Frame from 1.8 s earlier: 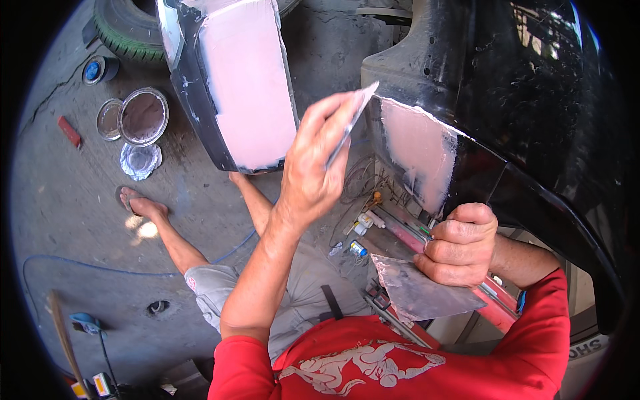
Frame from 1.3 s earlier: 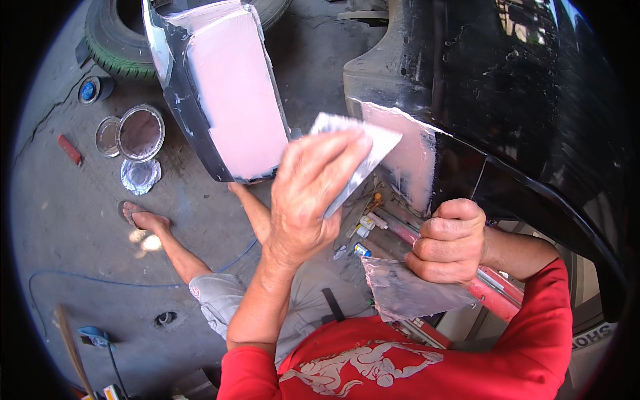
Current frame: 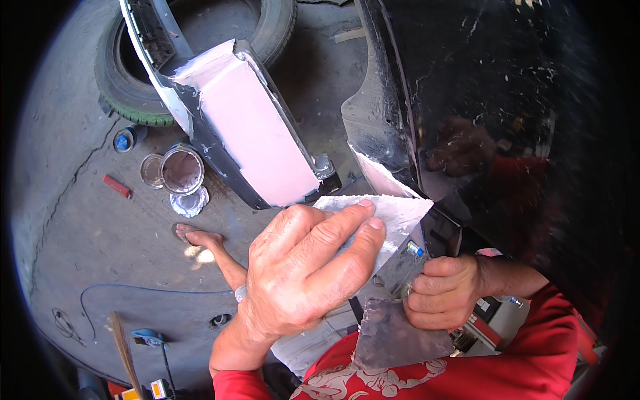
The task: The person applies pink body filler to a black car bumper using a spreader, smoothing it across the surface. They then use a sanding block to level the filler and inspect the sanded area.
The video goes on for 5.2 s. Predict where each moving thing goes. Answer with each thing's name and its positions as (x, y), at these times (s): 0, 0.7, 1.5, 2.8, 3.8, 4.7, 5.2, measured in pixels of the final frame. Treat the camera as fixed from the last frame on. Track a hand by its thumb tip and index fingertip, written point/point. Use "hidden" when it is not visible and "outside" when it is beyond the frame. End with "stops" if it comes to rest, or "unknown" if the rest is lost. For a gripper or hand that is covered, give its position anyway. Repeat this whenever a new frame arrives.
small grey rectangular metal spreader: (385, 222) (380, 214) (371, 200) (127, 377) outside hidden hidden
large brown-backed tapered metal spreader: (398, 335) (397, 334) (393, 323) outside outside hidden hidden
left hand: (355, 254)/(366, 228) (356, 240)/(365, 221) (359, 227)/(377, 195) (129, 382)/(117, 374) outside unknown
right hand: (424, 313)/(428, 305) (422, 307)/(429, 302) (427, 311)/(427, 298) outside/(325, 396) outside unknown

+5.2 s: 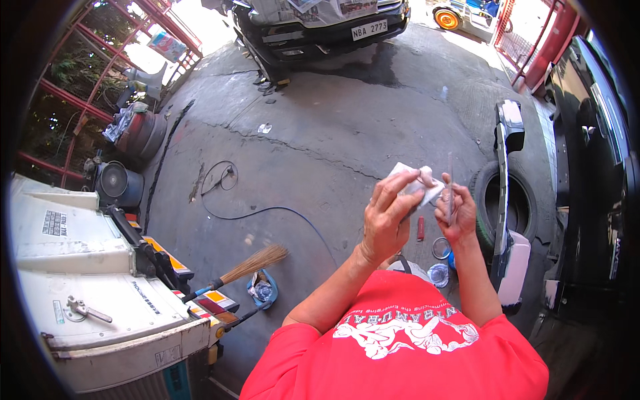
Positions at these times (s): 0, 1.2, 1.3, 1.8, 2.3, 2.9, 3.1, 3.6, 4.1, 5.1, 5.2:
small grey rectangular metal spreader: (415, 185) (417, 99) (417, 106) (427, 119) (429, 126) (443, 158) (445, 241) (451, 232) (433, 141) (456, 74) (458, 75)
large brown-backed tapered metal spreader: (450, 188) (383, 93) (388, 91) (403, 99) (410, 104) (444, 140) (456, 228) (456, 221) (417, 111) (449, 79) (452, 84)
left hand: (412, 207)/(420, 193) (382, 94)/(387, 87) (375, 95)/(381, 88) (402, 93)/(402, 89) (406, 98)/(395, 75) (369, 138)/(373, 134) (301, 199)/(297, 203) (337, 157)/(337, 154) (410, 100)/(420, 114) (438, 86)/(435, 79) (439, 92)/(437, 84)
right hand: (462, 189)/(445, 177) (422, 91)/(415, 94) (424, 98)/(417, 101) (435, 115)/(427, 113) (432, 119)/(424, 119) (452, 151)/(448, 153) (452, 234)/(455, 240) (453, 228)/(454, 237) (444, 132)/(438, 128) (474, 69)/(454, 60) (478, 69)/(458, 59)

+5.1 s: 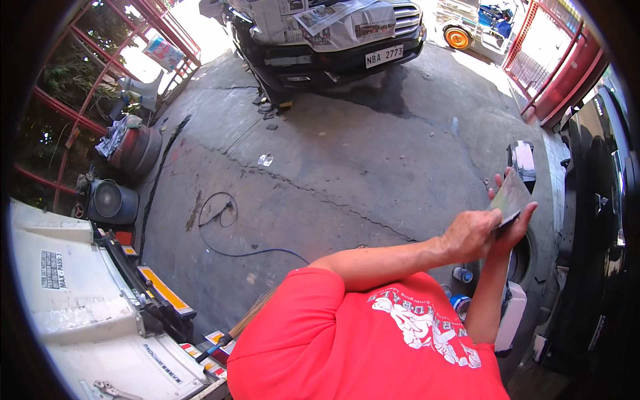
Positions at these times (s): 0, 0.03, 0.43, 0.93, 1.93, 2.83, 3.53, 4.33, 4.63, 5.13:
small grey rectangular metal spreader: (510, 198) (512, 200) (509, 204) (523, 208) (547, 216) hidden (549, 214) (555, 215) (545, 208) (538, 154)
large brown-backed tapered metal spreader: (506, 221) (507, 227) (505, 210) (517, 222) (555, 220) (550, 218) (552, 166) (548, 180) (519, 216) (510, 154)
left hand: (492, 225)/(491, 217) (491, 231)/(491, 224) (506, 222)/(502, 215) (527, 206)/(524, 204) (545, 231)/(543, 225) (548, 226)/(547, 224) (549, 159)/(555, 173) (545, 198)/(544, 201) (533, 211)/(525, 219) (499, 128)/(508, 165)
right hand: (531, 202)/(510, 175) (536, 203)/(515, 174) (522, 217)/(507, 197) (525, 224)/(536, 214) (553, 227)/(553, 229) (559, 227)/(555, 213) (550, 217)/(545, 212) (555, 211)/(553, 206) (546, 209)/(544, 203) (543, 148)/(541, 155)

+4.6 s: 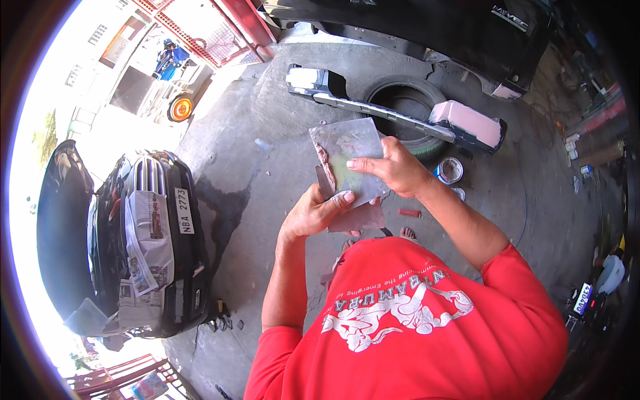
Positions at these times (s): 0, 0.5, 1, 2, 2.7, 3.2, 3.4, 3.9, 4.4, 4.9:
small grey rectangular metal spreader: (350, 160) (275, 172) (279, 188) (320, 185) (353, 228) (330, 203) (309, 175) (292, 176) (320, 144) (328, 155)
large brown-backed tapered metal spreader: (352, 213) (279, 182) (263, 217) (346, 236) (306, 236) (301, 179) (272, 171) (262, 160) (313, 124) (332, 134)
left hand: (350, 191)/(359, 192) (245, 210)/(293, 178) (218, 213)/(245, 174) (323, 212)/(331, 209) (302, 232)/(301, 220) (270, 194)/(306, 175) (274, 191)/(297, 163) (261, 190)/(260, 160) (341, 217)/(329, 191) (359, 208)/(350, 184)
right hand: (351, 163)/(343, 157) (265, 169)/(277, 159) (292, 207)/(298, 199) (322, 182)/(319, 180) (354, 217)/(351, 220) (333, 194)/(322, 196) (314, 174)/(305, 171) (303, 181)/(293, 179) (324, 138)/(313, 137) (329, 157)/(327, 158)

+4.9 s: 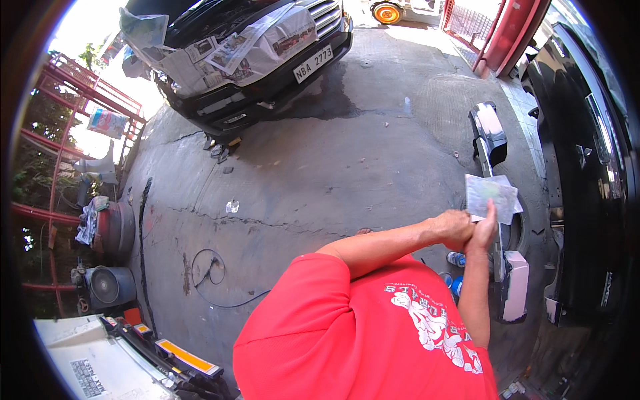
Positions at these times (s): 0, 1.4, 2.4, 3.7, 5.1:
small grey rectangular metal spreader: (490, 198) (469, 258) (459, 263) (463, 268) (481, 277)
large brown-backed tapered metal spreader: (508, 195) (462, 236) (456, 257) (458, 264) (484, 262)
left hand: (468, 248)/(480, 230) (457, 250)/(460, 247) (458, 252)/(457, 252) (461, 255)/(459, 259) (474, 273)/(472, 277)
right hand: (492, 201)/(483, 196) (470, 268)/(469, 262) (466, 276)/(462, 262) (470, 279)/(466, 267) (486, 290)/(487, 281)

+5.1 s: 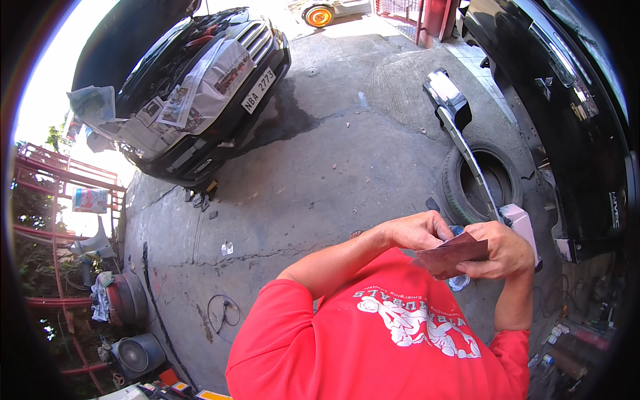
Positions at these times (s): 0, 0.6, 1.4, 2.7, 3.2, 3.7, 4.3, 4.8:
small grey rectangular metal spreader: (453, 258) (460, 254) (471, 225) (449, 187) (486, 190) (459, 189) (481, 179) (462, 189)
large brown-backed tapered metal spreader: (455, 241) (465, 235) (489, 198) (434, 195) (387, 136) (417, 138) (438, 151) (425, 237)
left hand: (448, 255)/(450, 257) (448, 251)/(454, 252) (441, 189)/(447, 201) (440, 177)/(441, 181) (354, 127)/(381, 124) (400, 139)/(411, 120) (445, 173)/(450, 163) (445, 216)/(441, 218)
right hand: (463, 270)/(460, 261) (466, 267)/(461, 255) (470, 235)/(464, 207) (451, 190)/(444, 182) (507, 187)/(491, 180) (464, 188)/(457, 183) (479, 181)/(480, 176) (459, 196)/(456, 187)

